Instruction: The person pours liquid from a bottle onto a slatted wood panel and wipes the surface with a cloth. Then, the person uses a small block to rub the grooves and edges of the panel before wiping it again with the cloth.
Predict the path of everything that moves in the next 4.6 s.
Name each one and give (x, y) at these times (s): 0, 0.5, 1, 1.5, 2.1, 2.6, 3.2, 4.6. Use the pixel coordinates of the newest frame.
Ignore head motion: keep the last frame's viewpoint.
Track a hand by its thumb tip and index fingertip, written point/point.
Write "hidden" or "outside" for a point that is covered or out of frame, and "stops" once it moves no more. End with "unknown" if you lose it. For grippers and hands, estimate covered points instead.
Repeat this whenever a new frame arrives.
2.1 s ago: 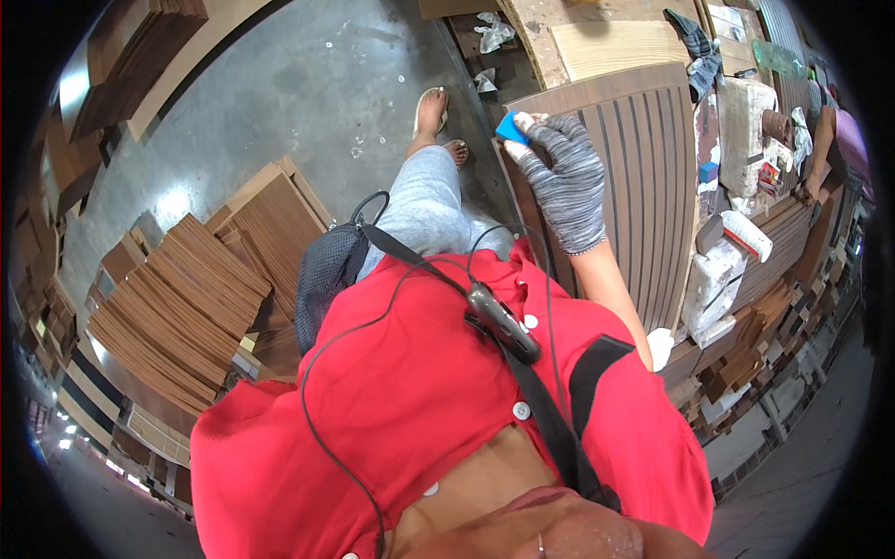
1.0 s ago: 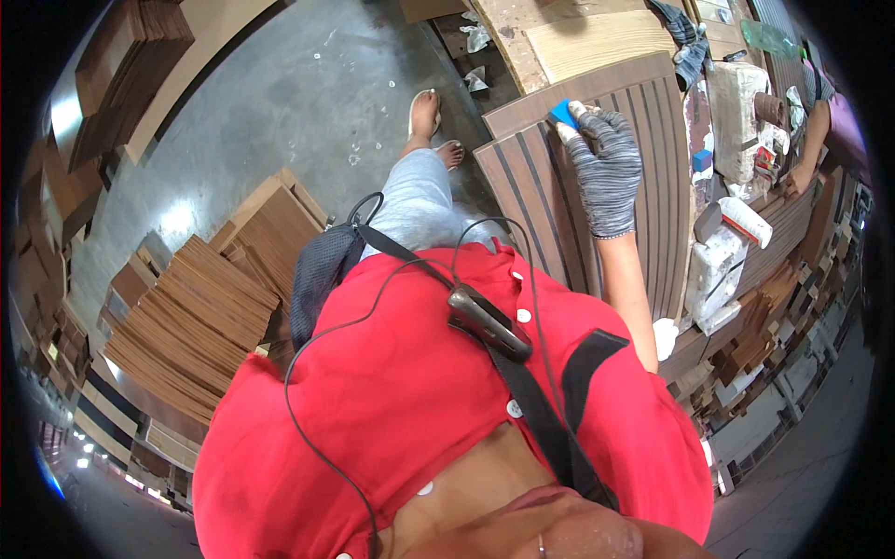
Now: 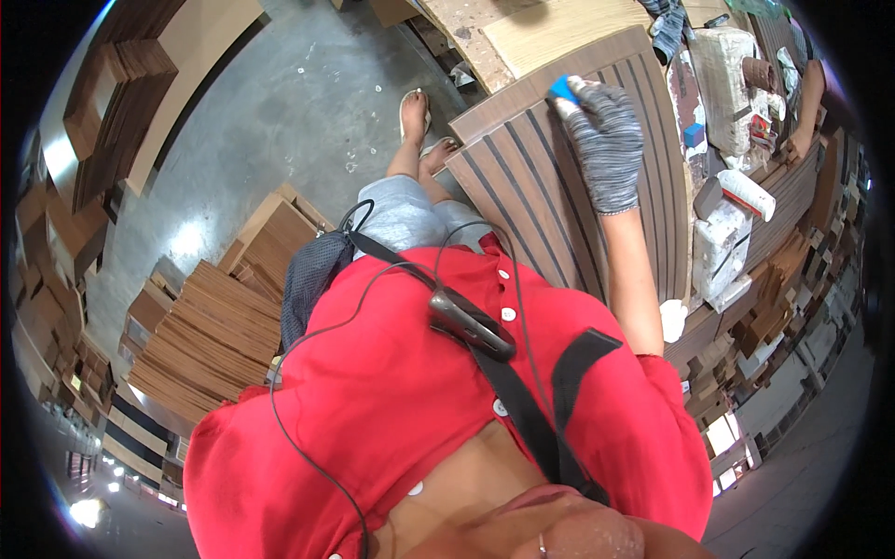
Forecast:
small blue block: (562, 89) (572, 83) (582, 71) (616, 60) (633, 52) (658, 42) (569, 75) (568, 174)
slatted wood panel: (580, 231) (577, 228) (578, 224) (574, 217) (572, 215) (571, 212) (572, 233) (583, 194)
left hand: (423, 97)/(422, 94) (422, 95)/(421, 93) (421, 97)/(421, 94) (421, 95)/(421, 92) (423, 93)/(423, 91) (422, 92)/(422, 90) (425, 96)/(425, 94) (358, 193)/(356, 193)
right hand: (564, 105)/(572, 85) (573, 98)/(583, 77) (586, 86)/(593, 66) (618, 73)/(625, 57) (634, 65)/(642, 49) (659, 51)/(665, 37) (575, 92)/(582, 68) (578, 189)/(568, 165)

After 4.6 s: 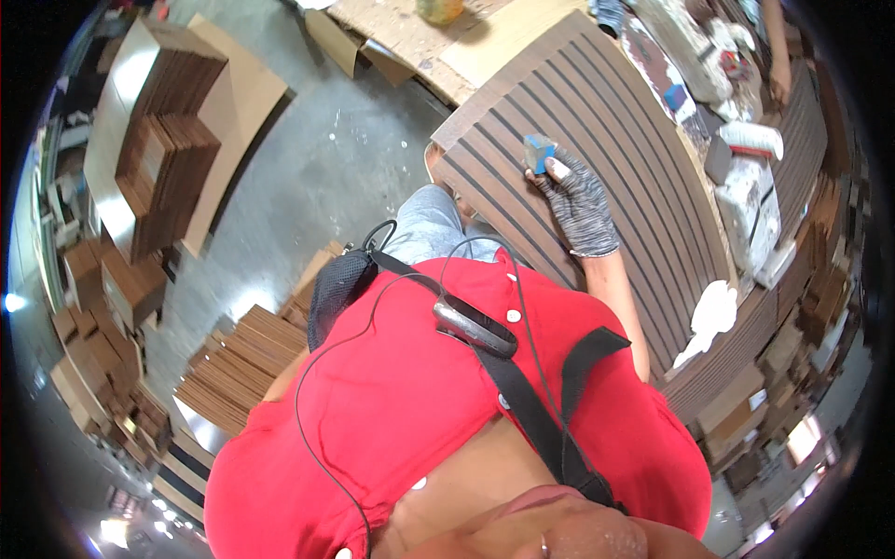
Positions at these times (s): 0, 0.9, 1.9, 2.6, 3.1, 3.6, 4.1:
small blue block: (540, 152) (637, 261) (675, 337) (716, 283) (713, 286) (692, 313) (660, 352)
white cloth: (712, 314) (712, 314) (695, 284) (680, 226) stops
slatted wood panel: (608, 196) (642, 242) (639, 251) (635, 255) stops
left hand: (394, 238)/(393, 239) (560, 196)/(569, 166) (686, 282)/(703, 275) (670, 208)/(686, 203) stops
right hand: (550, 161)/(540, 146) (641, 280)/(638, 257) (679, 350)/(683, 334) (718, 293)/(720, 285) (718, 294)/(719, 288) (696, 322)/(700, 316) (662, 362)/(670, 356)

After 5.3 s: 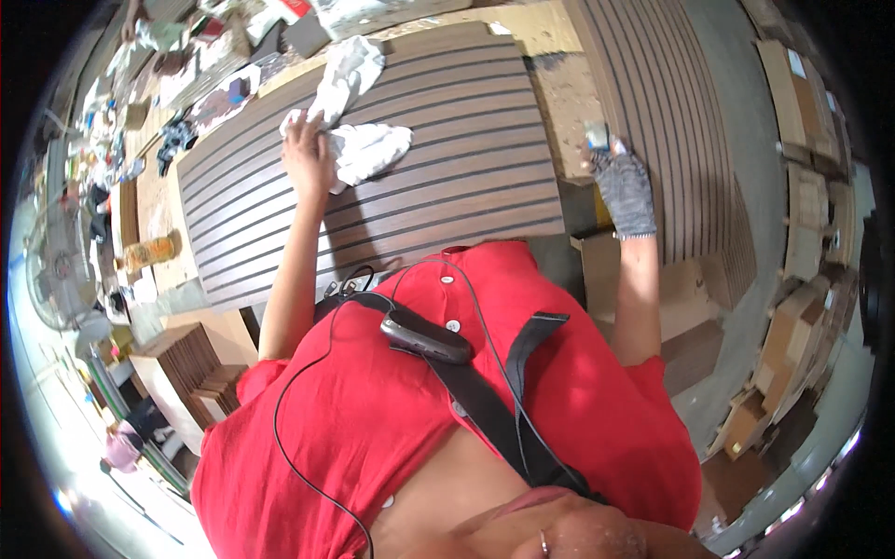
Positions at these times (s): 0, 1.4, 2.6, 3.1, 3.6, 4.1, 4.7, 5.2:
small blue block: (597, 137) (537, 28) stops
white cloth: (350, 123) (513, 83) (215, 176) (226, 220) (222, 259) (239, 304) (228, 274) (552, 203)
slatted wood panel: (378, 170) (350, 188) (232, 241) (236, 239) (240, 238) (240, 238) (300, 193) (317, 190)
left hand: (321, 135)/(322, 114) (214, 297)/(207, 302) (223, 309)/(234, 301) (226, 305)/(238, 297) (220, 308)/(236, 299) (219, 305)/(240, 291) (224, 287)/(241, 284) (215, 282)/(245, 293)
right hand: (614, 141)/(593, 133) (493, 60)/(499, 42) (204, 184)/(200, 176) (211, 221)/(206, 218) (216, 271)/(209, 263) (239, 313)/(230, 309) (229, 297)/(214, 276) (546, 173)/(551, 153)

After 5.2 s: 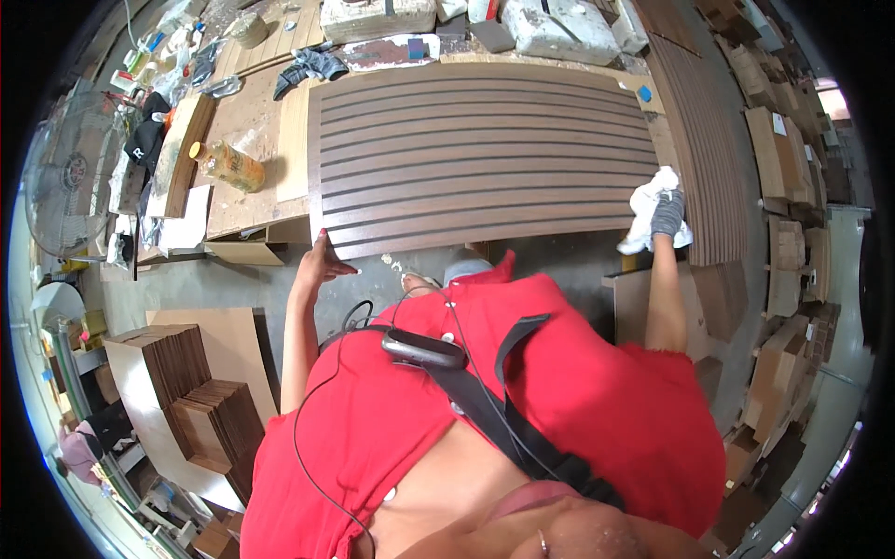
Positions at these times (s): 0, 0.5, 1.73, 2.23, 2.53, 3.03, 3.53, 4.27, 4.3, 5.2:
small blue block: (645, 94) (645, 94) (642, 92) (638, 94) (644, 90) (582, 91) (545, 100) (430, 68) (425, 66) (350, 66)
white cloth: (653, 210) (431, 159) (499, 171) (420, 173) (420, 172) (418, 170) (379, 160) (380, 159) (383, 156) (376, 157)
left hand: (321, 230)/(346, 257) (345, 180)/(321, 166) (487, 168)/(496, 150) (405, 156)/(401, 153) (409, 153)/(402, 151) (410, 162)/(404, 149) (367, 156)/(353, 135) stops
right hand: (652, 187)/(654, 174) (402, 180)/(392, 148) (631, 98)/(643, 88) (635, 94)/(639, 94) (640, 89)/(639, 89) (595, 103)/(580, 86) (562, 102)/(550, 88) (447, 77)/(437, 75) (440, 75)/(432, 78) (358, 60)/(352, 61)

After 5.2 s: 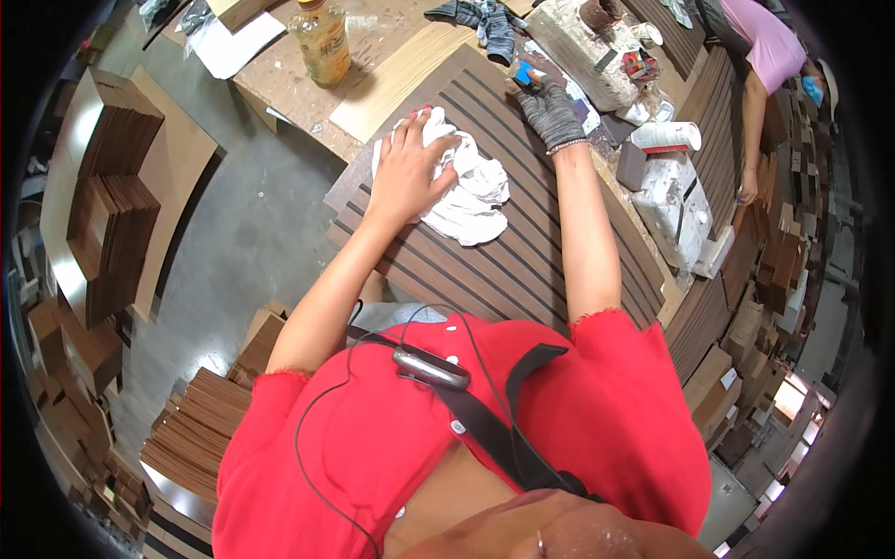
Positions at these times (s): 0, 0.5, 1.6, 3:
small blue block: (522, 73) (478, 59) (494, 84) (566, 156)
right hand: (531, 73)/(524, 66) (481, 55)/(485, 51) (495, 81)/(502, 78) (570, 146)/(571, 153)

